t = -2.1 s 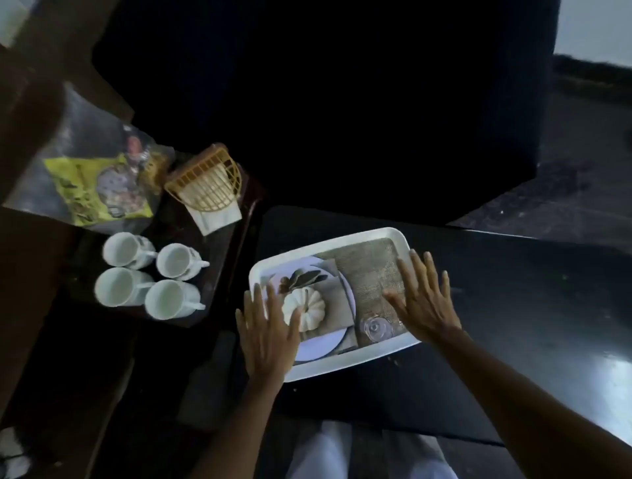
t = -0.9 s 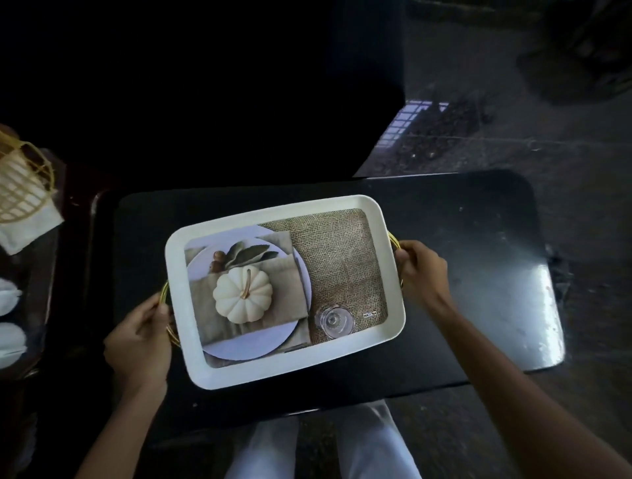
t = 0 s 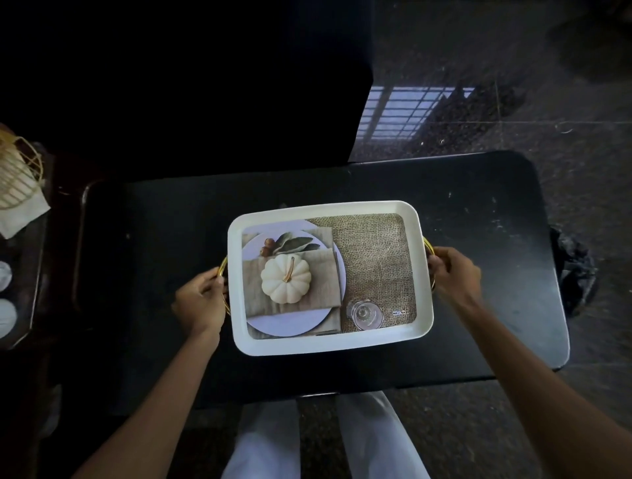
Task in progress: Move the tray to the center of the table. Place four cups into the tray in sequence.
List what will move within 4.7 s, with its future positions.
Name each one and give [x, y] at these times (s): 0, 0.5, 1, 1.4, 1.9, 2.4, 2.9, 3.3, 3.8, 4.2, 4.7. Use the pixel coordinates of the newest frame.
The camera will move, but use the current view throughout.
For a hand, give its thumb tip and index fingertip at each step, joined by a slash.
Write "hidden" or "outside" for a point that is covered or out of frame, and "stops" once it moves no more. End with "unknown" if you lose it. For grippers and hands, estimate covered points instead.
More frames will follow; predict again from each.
white printed tray with gold handles: [331, 278] [336, 272] [352, 265] stops
large white cup: [5, 317] [5, 317] [5, 317] [5, 317] [5, 317] outside [24, 321] [121, 316] [252, 306] [271, 310] [268, 314]
left hand: [221, 281]/[217, 269] [222, 271]/[222, 261] [144, 295]/[155, 284] outside outside outside outside [63, 326]/[73, 312] [219, 312]/[222, 302] [247, 312]/[248, 304] [246, 314]/[248, 307]
right hand: [436, 258]/[430, 253] [438, 257]/[432, 251] [365, 258]/[365, 247] [178, 307]/[179, 296] outside/[10, 310] outside [23, 331]/[10, 328] [134, 328]/[127, 322] [270, 313]/[266, 308] [292, 313]/[291, 309] [292, 316]/[289, 311]

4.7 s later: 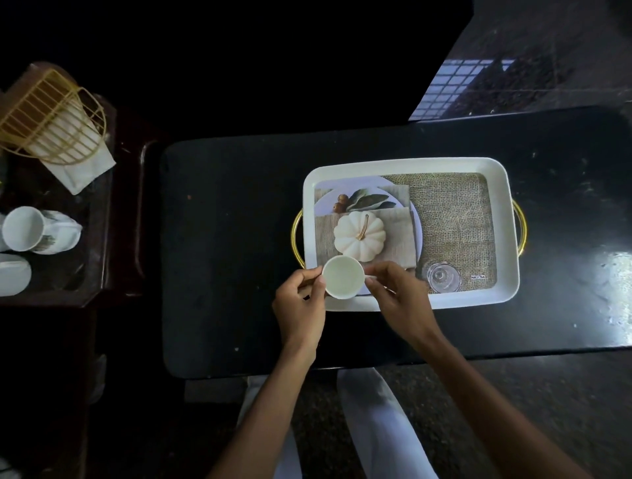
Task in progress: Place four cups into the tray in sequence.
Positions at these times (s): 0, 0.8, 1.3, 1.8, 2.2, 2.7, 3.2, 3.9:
small white cup: [38, 230] [38, 230] [38, 230] [38, 230] [42, 229] [59, 223] [161, 226] [325, 219]
left hand: [320, 278]/[324, 269] [223, 278]/[231, 267] outside outside outside outside [82, 232]/[106, 218] [283, 216]/[297, 213]
right hand: [370, 280]/[367, 275] [335, 268]/[331, 254] [134, 263]/[131, 247] [61, 230]/[66, 210] [56, 226]/[54, 220] [74, 219]/[73, 217] [174, 225]/[167, 223] [349, 220]/[343, 220]

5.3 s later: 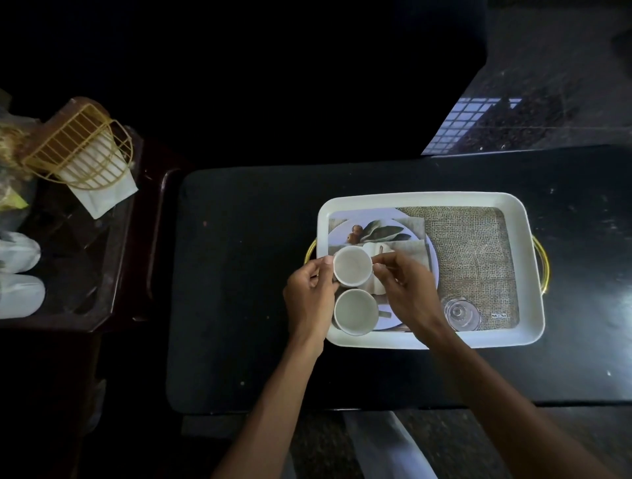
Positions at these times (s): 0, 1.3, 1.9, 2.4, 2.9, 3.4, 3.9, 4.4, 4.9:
large white cup: [18, 295] [18, 295] [18, 295] [14, 293] [18, 302] [83, 301] [247, 303] [416, 308] [430, 311]
left hand: [326, 258]/[332, 258] outside/[48, 293] outside outside outside [30, 317]/[21, 305] [209, 309]/[208, 299] [385, 310]/[389, 298] [361, 303]/[375, 298]
right hand: [379, 265]/[376, 262] [173, 292]/[176, 267] [32, 298]/[33, 277] [15, 293]/[6, 288] [20, 302]/[17, 298] [96, 302]/[91, 297] [277, 307]/[269, 304] [449, 316]/[445, 311] [458, 318]/[459, 314]

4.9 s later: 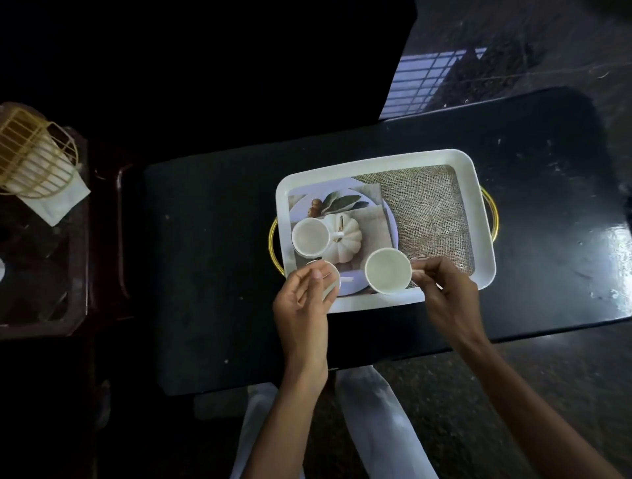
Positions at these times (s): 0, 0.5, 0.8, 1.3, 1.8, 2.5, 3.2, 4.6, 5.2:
large white cup: [388, 271] [381, 278] [382, 276] [374, 275] stops
small white cup: [2, 269] [2, 269] [2, 269] [2, 269] [2, 269] [2, 269] outside [363, 222] [376, 228]
left hand: [316, 272]/[328, 265] [298, 272]/[308, 265] [295, 277]/[305, 270] [244, 275]/[256, 264] [43, 302]/[65, 284] outside outside [317, 231]/[330, 222] [300, 222]/[310, 214]
right hand: [414, 273]/[412, 270] [406, 282]/[405, 279] [407, 281]/[405, 278] [383, 265]/[380, 248] [179, 269]/[179, 254] outside outside [386, 224]/[386, 222] [399, 226]/[398, 225]

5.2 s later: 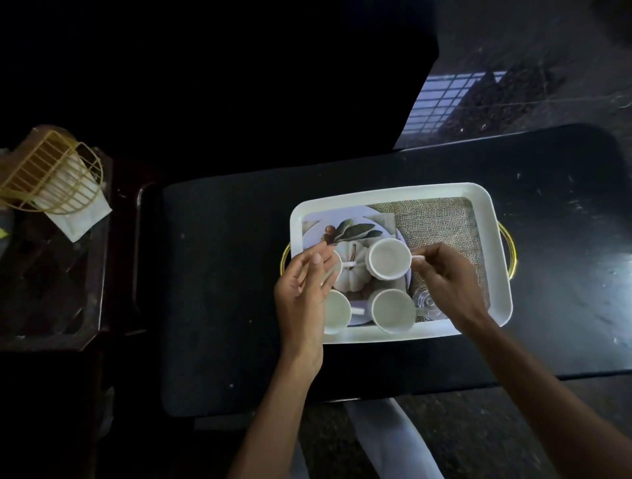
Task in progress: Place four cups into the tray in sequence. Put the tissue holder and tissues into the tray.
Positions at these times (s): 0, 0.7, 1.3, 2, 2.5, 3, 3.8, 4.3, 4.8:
gold wire tissue holder with wooden base: [51, 171] [51, 171] [51, 171] [64, 166] outside [94, 217] [470, 265] [479, 271] [467, 274]
left hand: [315, 255]/[324, 246] [249, 265]/[258, 252] [29, 255]/[16, 228] [76, 196]/[35, 144] outside [68, 227]/[62, 192] [455, 245]/[457, 222] [474, 238]/[483, 242] [466, 241]/[471, 245]
right hand: [413, 259]/[413, 258] [422, 256]/[419, 243] [178, 255]/[197, 206] [75, 249]/[98, 192] outside/[39, 154] [94, 230]/[90, 196] [538, 252]/[493, 242] [525, 255]/[493, 253] [507, 262]/[482, 260]

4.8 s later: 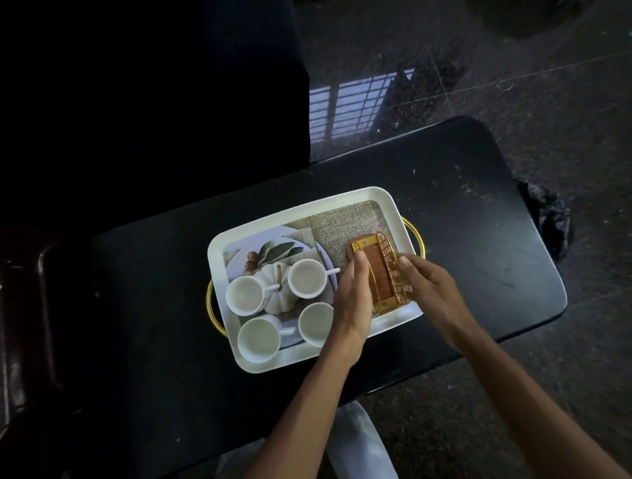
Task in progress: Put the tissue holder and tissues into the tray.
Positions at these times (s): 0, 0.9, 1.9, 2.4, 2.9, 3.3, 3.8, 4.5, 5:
folded white tissues: outside outside outside outside [76, 326] [318, 298] [399, 271] [377, 259] [366, 278]
left hand: [362, 247]/[375, 247] [136, 316]/[128, 275] outside outside [82, 302]/[81, 291] [296, 257]/[291, 240] [377, 234]/[376, 228] [346, 235]/[351, 223] [254, 289]/[234, 240]
right hand: [404, 257]/[387, 258] [147, 306]/[162, 245] outside/[8, 278] outside/[0, 338] [138, 328]/[145, 325] [352, 299]/[356, 295] [408, 292]/[412, 280] [382, 289]/[389, 278] [246, 292]/[264, 234]

